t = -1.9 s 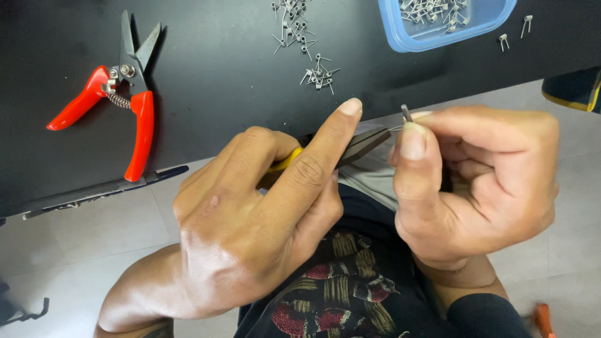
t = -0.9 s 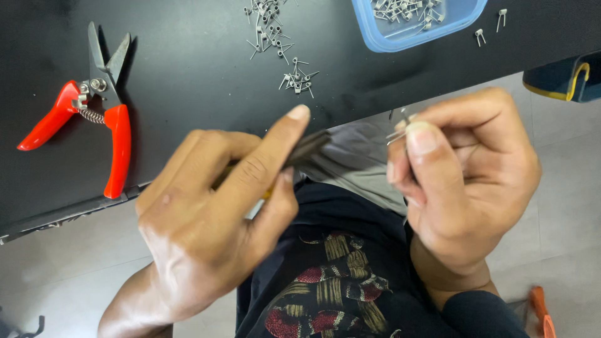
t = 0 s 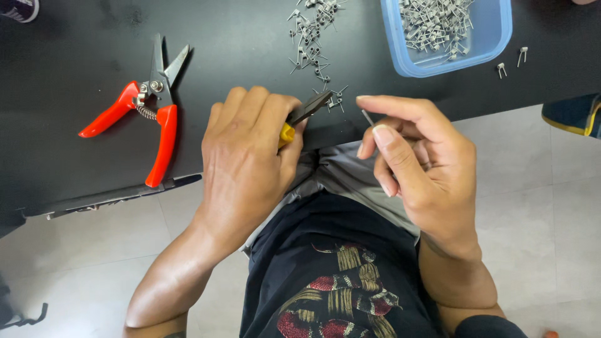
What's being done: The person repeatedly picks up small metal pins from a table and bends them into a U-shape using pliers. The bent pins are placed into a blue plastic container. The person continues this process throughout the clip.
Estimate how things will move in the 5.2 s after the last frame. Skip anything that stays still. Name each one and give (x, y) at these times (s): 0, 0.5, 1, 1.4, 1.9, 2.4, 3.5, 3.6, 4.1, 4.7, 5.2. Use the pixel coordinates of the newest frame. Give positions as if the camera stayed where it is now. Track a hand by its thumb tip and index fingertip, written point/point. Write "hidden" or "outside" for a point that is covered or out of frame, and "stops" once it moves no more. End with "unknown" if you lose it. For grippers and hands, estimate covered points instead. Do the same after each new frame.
yellow-handled pliers: (287, 130) (284, 152) (313, 155) (335, 169) (341, 199) (331, 186) (329, 183) (327, 180) (321, 182) (310, 108) (266, 115)
black-handled metal rod tool: (372, 125) (353, 157) (436, 159) (446, 159) (421, 149) (419, 172) (429, 176) (428, 171) (444, 172) (391, 108) (360, 119)
small coiled metal pin: hidden (339, 146) (401, 125) (411, 126) (420, 149) (411, 147) (425, 158) (424, 152) (442, 155) hidden hidden
left hand: (297, 122)/(293, 114) (327, 146)/(332, 148) (343, 157)/(337, 129) (341, 160)/(370, 120) (347, 180)/(373, 146) (344, 170)/(367, 135) (326, 160)/(373, 141) (324, 156)/(371, 134) (310, 164)/(357, 138) (310, 98)/(312, 92) (282, 103)/(274, 93)
right hand: (381, 129)/(364, 105) (355, 160)/(363, 153) (410, 127)/(416, 119) (410, 124)/(439, 121) (429, 152)/(453, 135) (427, 157)/(418, 147) (438, 148)/(419, 162) (436, 145)/(423, 152) (465, 147)/(464, 151) (398, 113)/(387, 85) (370, 125)/(352, 103)

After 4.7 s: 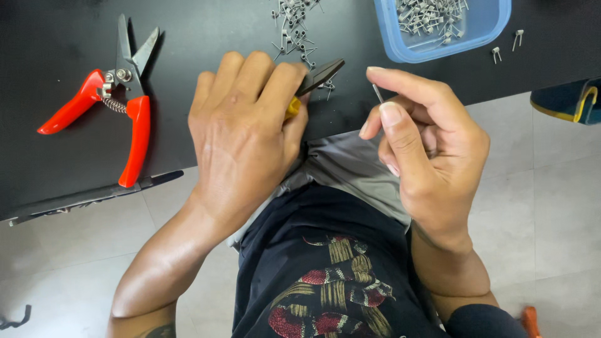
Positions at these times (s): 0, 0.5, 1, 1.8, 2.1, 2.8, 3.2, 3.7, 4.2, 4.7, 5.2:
yellow-handled pliers: (294, 101) (246, 110) (240, 158) (268, 172) (293, 166) (301, 187) (304, 195) (314, 178) (322, 198) (307, 177) (316, 186)
black-handled metal rod tool: (380, 100) (348, 113) (319, 150) (342, 136) (406, 163) (388, 138) (403, 176) (406, 161) (418, 173) (408, 133) (432, 169)
small coiled metal pin: hidden hidden (295, 124) (334, 130) (363, 121) (388, 137) (395, 157) (404, 142) (414, 154) (403, 142) (427, 164)
left hand: (294, 90)/(295, 84) (264, 96)/(254, 85) (266, 119)/(266, 119) (313, 148)/(305, 130) (302, 154)/(325, 108) (305, 166)/(335, 132) (316, 169)/(347, 140) (315, 161)/(354, 131) (329, 173)/(365, 142) (294, 156)/(346, 121) (305, 160)/(359, 143)
right hand: (387, 105)/(375, 75) (358, 119)/(339, 95) (327, 137)/(295, 113) (350, 136)/(336, 125) (366, 125)/(380, 122) (395, 142)/(405, 130) (409, 151)/(404, 160) (422, 151)/(426, 141) (430, 150)/(421, 156) (417, 131)/(417, 135) (455, 155)/(454, 155)

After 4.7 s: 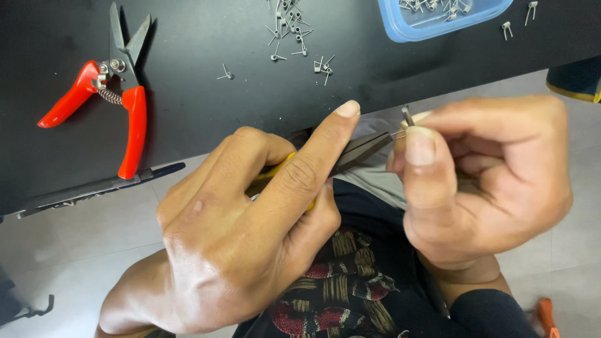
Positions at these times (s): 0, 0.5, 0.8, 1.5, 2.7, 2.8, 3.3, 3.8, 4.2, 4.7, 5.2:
yellow-handled pliers: (302, 171) (312, 180) (235, 124) (223, 105) (289, 161) (293, 161) (301, 187) (298, 187) (300, 172) (310, 183) (301, 169)
black-handled metal rod tool: (409, 123) (434, 160) (453, 84) (312, 109) (403, 146) (406, 155) (384, 122) (397, 161) (400, 142) (406, 163) (403, 137)
small coiled metal pin: (404, 132) (428, 156) (449, 58) hidden hidden hidden hidden hidden hidden hidden hidden
small coiled metal pin: (228, 75) (228, 75) (228, 75) hidden (358, 105) (359, 108) (386, 123) (388, 139) (396, 122) (402, 143) (398, 129)
left hand: (290, 149)/(342, 111) (300, 153)/(355, 134) (248, 102)/(263, 64) (238, 80)/(231, 86) (304, 141)/(319, 92) (302, 141)/(322, 97) (307, 162)/(328, 123) (311, 163)/(335, 128) (303, 157)/(335, 125) (316, 156)/(354, 127) (292, 142)/(340, 111)
right hand: (418, 120)/(420, 125) (459, 145)/(458, 145) (474, 51)/(465, 65) (322, 115)/(302, 89) (366, 107)/(373, 95) (366, 109)/(372, 100) (389, 132)/(391, 111) (404, 137)/(397, 138) (415, 130)/(412, 120) (417, 141)/(410, 140) (416, 117)/(421, 121)

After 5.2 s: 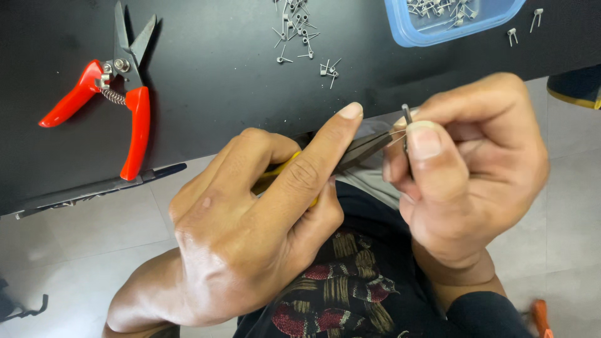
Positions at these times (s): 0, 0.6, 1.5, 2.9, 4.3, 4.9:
yellow-handled pliers: (306, 172) (262, 139) (277, 136) (320, 169) stops
black-handled metal rod tool: (408, 141) (447, 96) (346, 133) (427, 142) (410, 149) (423, 161)
small coiled metal pin: (403, 132) (439, 88) hidden hidden hidden hidden
small coiled metal pin: (280, 59) (280, 59) (341, 123) (395, 110) (407, 131) (418, 139)
left hand: (296, 144)/(346, 114) (275, 115)/(285, 81) (333, 125)/(327, 122) (327, 149)/(351, 103) (321, 145)/(364, 115) (315, 148)/(359, 124)
right hand: (422, 120)/(426, 125) (462, 79)/(464, 92) (356, 133)/(347, 118) (402, 117)/(413, 100) (427, 138)/(426, 130) (429, 126)/(417, 138)

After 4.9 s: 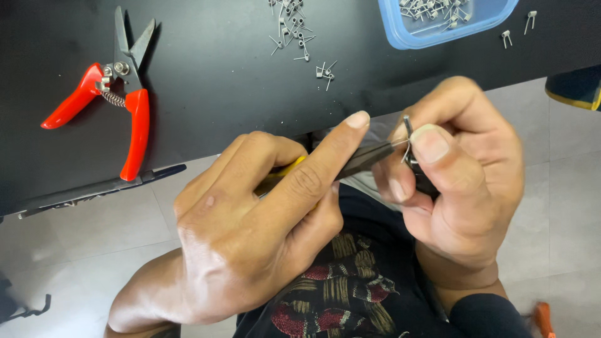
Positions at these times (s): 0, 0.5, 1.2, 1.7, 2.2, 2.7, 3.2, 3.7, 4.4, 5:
yellow-handled pliers: (312, 173) (300, 176) (297, 87) (283, 108) (289, 129) (292, 141) (303, 153) (320, 159) (318, 185) (323, 172)
black-handled metal rod tool: (415, 162) (419, 153) (383, 93) (365, 102) (361, 116) (373, 120) (429, 155) (440, 139) (431, 163) (429, 146)
small coiled metal pin: hidden hidden hidden hidden (355, 106) (364, 109) (373, 112) (404, 106) (425, 142) (427, 122)
left hand: (309, 150)/(350, 126) (289, 157)/(336, 128) (304, 75)/(299, 71) (322, 82)/(321, 84) (346, 119)/(347, 109) (345, 112)/(342, 110) (350, 130)/(350, 117) (330, 139)/(354, 97) (347, 167)/(371, 130) (332, 155)/(365, 125)
right hand: (420, 129)/(409, 141) (437, 133)/(439, 139) (392, 99)/(377, 69) (374, 108)/(355, 79) (369, 118)/(369, 94) (377, 129)/(376, 100) (387, 123)/(395, 105) (408, 111)/(426, 95) (441, 140)/(432, 140) (450, 135)/(444, 122)

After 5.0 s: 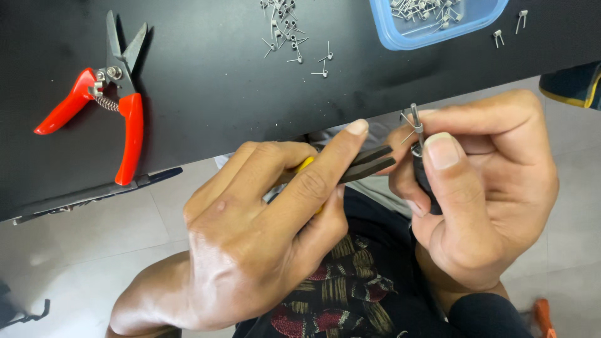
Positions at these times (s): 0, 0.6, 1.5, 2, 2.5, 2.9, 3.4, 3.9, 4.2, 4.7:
yellow-handled pliers: (315, 178) (326, 193) (313, 183) (306, 96) (322, 86) (329, 160) (304, 152) (326, 166) (328, 181) (314, 172)
black-handled metal rod tool: (420, 151) (429, 174) (427, 163) (442, 78) (382, 121) (378, 131) (402, 92) (441, 143) (412, 120) (412, 149)
small coiled metal pin: (417, 128) (426, 151) (423, 148) hidden hidden hidden hidden hidden hidden hidden
small coiled metal pin: (324, 73) (324, 73) (324, 73) (337, 87) (351, 102) (364, 115) (402, 93) (407, 110) (413, 120) (401, 126)
left hand: (324, 161)/(354, 132) (338, 162)/(376, 141) (297, 164)/(354, 134) (336, 85)/(307, 78) (339, 71)/(320, 70) (357, 128)/(351, 113) (342, 138)/(340, 96) (339, 152)/(358, 102) (344, 165)/(361, 122) (331, 153)/(355, 116)
right hand: (440, 141)/(434, 127) (441, 146)/(424, 157) (447, 142)/(448, 144) (453, 82)/(462, 24) (384, 103)/(369, 84) (385, 124)/(360, 107) (412, 95)/(406, 87) (415, 115)/(422, 98) (420, 127)/(429, 109) (417, 124)/(415, 131)

